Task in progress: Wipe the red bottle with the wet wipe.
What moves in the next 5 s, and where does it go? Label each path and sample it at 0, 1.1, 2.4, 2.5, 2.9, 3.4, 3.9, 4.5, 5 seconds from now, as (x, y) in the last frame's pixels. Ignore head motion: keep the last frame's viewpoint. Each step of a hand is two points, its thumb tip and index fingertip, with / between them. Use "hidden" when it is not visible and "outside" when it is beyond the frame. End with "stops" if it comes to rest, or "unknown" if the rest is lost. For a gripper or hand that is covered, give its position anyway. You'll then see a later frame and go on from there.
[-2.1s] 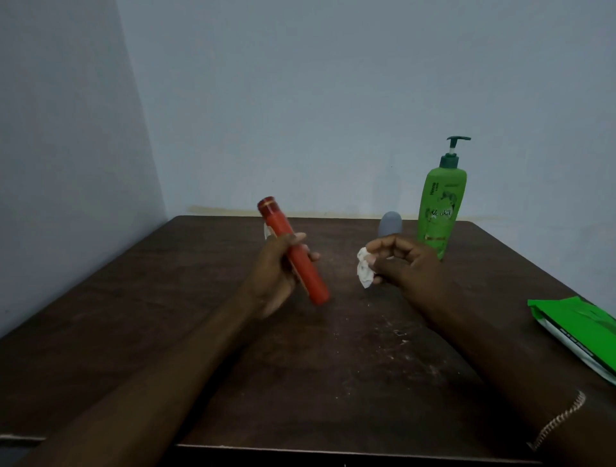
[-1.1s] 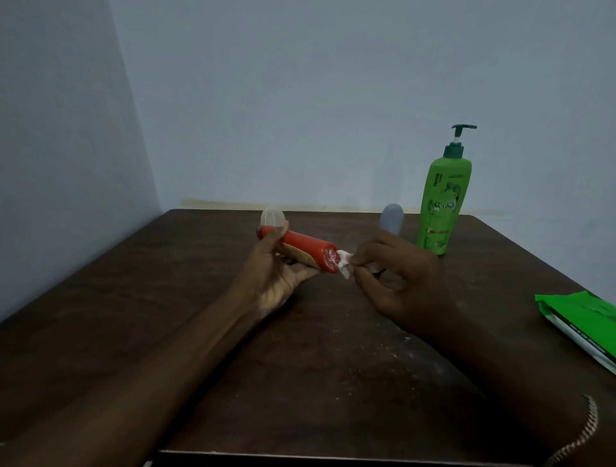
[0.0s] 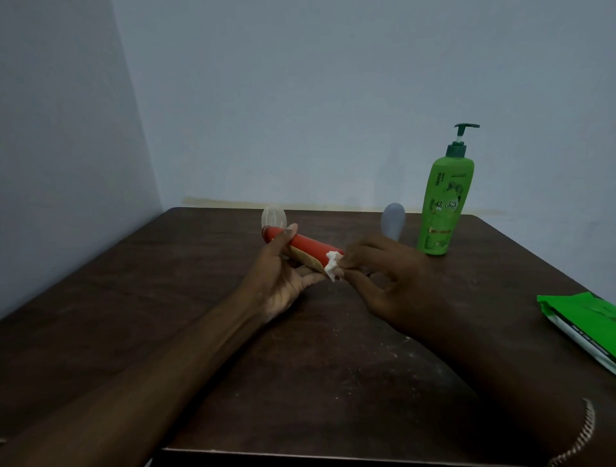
red shampoo bottle: (304, 248) (301, 249) (306, 253) (305, 253) (302, 251) (298, 249) (320, 229) (355, 209) (361, 208)
crumpled white wet wipe: (334, 265) (343, 262) (362, 254) (347, 262) (338, 266) (337, 270) (399, 251) (411, 258) (410, 258)
left hand: (304, 232)/(300, 239) (299, 229)/(292, 238) (300, 230)/(295, 240) (302, 234)/(296, 242) (304, 234)/(296, 238) (302, 229)/(286, 230) (325, 225)/(298, 199) (359, 205)/(345, 177) (365, 204)/(352, 177)
right hand: (343, 274)/(344, 265) (350, 268)/(354, 264) (357, 252)/(365, 249) (344, 265)/(350, 259) (338, 270)/(344, 263) (341, 270)/(344, 266) (404, 251)/(407, 249) (408, 255)/(408, 249) (405, 256)/(414, 243)

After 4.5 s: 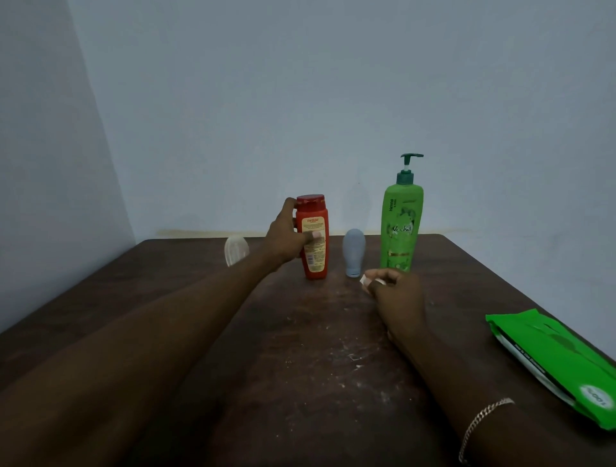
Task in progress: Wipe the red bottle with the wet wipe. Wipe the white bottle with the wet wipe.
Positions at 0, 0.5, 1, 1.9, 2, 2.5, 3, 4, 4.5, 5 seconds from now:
small white bottle: (237, 254) (237, 254) (237, 254) (275, 282) (297, 289) (312, 302) (306, 301) (306, 307) stops
crumpled white wet wipe: (369, 282) (369, 282) (368, 281) (336, 286) (329, 287) (334, 294) (340, 292) (331, 304) (343, 303) (340, 303)
left hand: (317, 232)/(304, 206) (324, 231)/(312, 205) (307, 223)/(294, 200) (272, 258)/(278, 253) (289, 262)/(297, 255) (311, 284)/(301, 280) (298, 319)/(295, 291) (298, 322)/(293, 306) stops
right hand: (365, 280)/(365, 274) (364, 280)/(373, 267) (363, 281)/(372, 269) (335, 289)/(336, 275) (330, 292)/(329, 279) (324, 299)/(330, 290) (329, 298)/(337, 289) (324, 303)/(320, 295) (341, 302)/(334, 299) (346, 301)/(339, 303)

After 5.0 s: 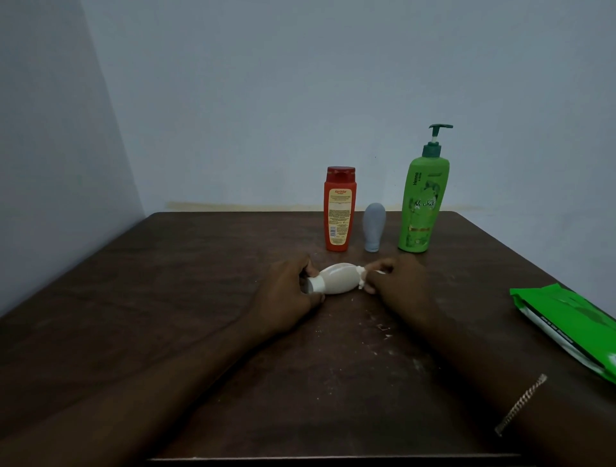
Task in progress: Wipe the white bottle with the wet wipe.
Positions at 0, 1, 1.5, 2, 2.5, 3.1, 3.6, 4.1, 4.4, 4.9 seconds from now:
small white bottle: (337, 279) (337, 279) (332, 283) (334, 281) (341, 280) (341, 279) (334, 278) (334, 281) (333, 260) (336, 246)
crumpled white wet wipe: (365, 276) (362, 268) (342, 272) (349, 267) (362, 266) (362, 265) (361, 268) (364, 274) (368, 257) (340, 264)
left hand: (323, 298)/(316, 279) (324, 295)/(320, 276) (326, 295)/(328, 278) (326, 296)/(328, 279) (329, 295)/(326, 277) (327, 294)/(326, 274) (324, 274)/(319, 261) (325, 293)/(312, 276) (322, 276)/(314, 260) (329, 265)/(321, 250)
right hand: (371, 275)/(363, 276) (355, 267)/(349, 261) (336, 267)/(335, 265) (344, 263)/(337, 261) (359, 263)/(352, 257) (363, 259)/(358, 258) (359, 267)/(361, 268) (366, 268)/(362, 271) (371, 254)/(369, 247) (341, 263)/(336, 248)

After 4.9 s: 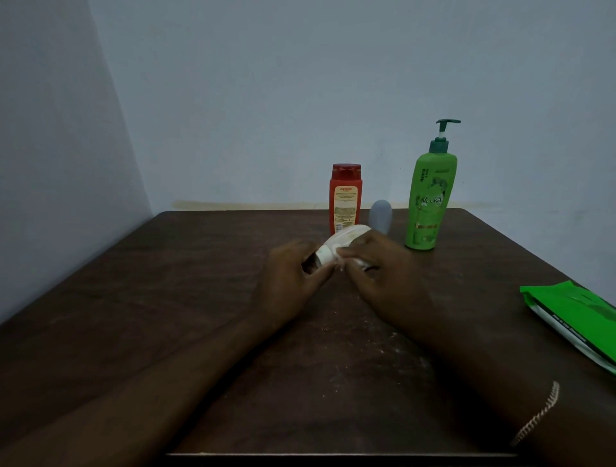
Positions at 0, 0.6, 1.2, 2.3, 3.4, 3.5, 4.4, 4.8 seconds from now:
small white bottle: (342, 243) (337, 248) (350, 259) (340, 261) (349, 238) (345, 232) (335, 237) (322, 231)
crumpled white wet wipe: (346, 260) (342, 261) (374, 247) (343, 249) (380, 236) (371, 242) (372, 236) (342, 259)
left hand: (335, 261)/(327, 247) (336, 266)/(328, 253) (334, 281)/(335, 249) (340, 280)/(338, 253) (333, 266)/(323, 236) (333, 260)/(320, 234) (332, 249)/(315, 230) (331, 243)/(316, 222)
right hand: (347, 260)/(342, 245) (343, 261)/(335, 248) (380, 241)/(373, 231) (352, 258)/(340, 245) (385, 229)/(375, 232) (374, 236)/(365, 239) (381, 228)/(377, 232) (344, 253)/(339, 255)

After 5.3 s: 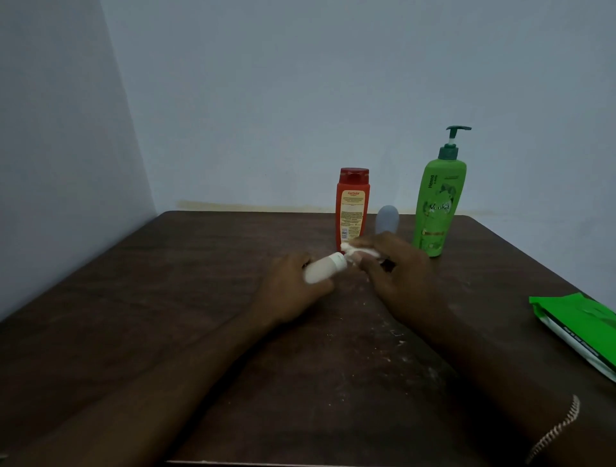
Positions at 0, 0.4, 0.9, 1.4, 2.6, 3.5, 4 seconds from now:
small white bottle: (320, 271) (336, 287) (343, 274) (312, 267) (318, 281) (325, 270) (309, 254)
crumpled white wet wipe: (355, 252) (356, 272) (372, 260) (354, 258) (346, 276) (373, 259) (388, 261)
left hand: (333, 282)/(320, 259) (337, 301)/(341, 261) (351, 291)/(339, 257) (319, 280)/(319, 250) (319, 298)/(329, 279) (342, 275)/(334, 263) (308, 252)/(307, 228)
right hand: (358, 253)/(352, 240) (352, 267)/(352, 272) (378, 264)/(355, 259) (363, 259)/(359, 246) (348, 270)/(346, 267) (376, 256)/(373, 244) (385, 272)/(382, 251)

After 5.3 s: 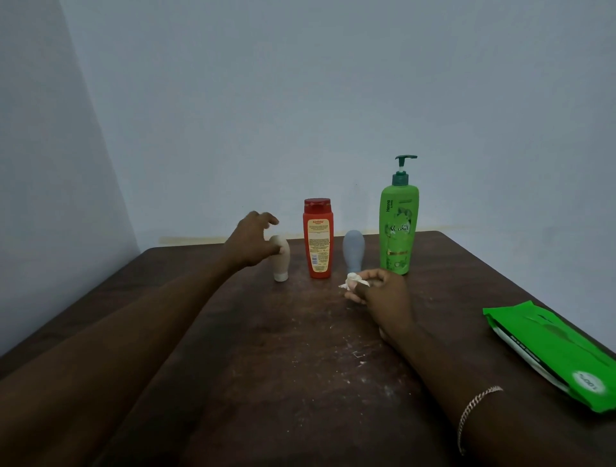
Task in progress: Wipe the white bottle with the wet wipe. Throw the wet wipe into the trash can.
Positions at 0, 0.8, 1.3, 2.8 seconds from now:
crumpled white wet wipe: (353, 282) (401, 265) outside outside
left hand: (283, 248)/(276, 224) (389, 269)/(388, 258) outside outside
right hand: (352, 281)/(356, 281) (414, 276)/(410, 254) outside outside

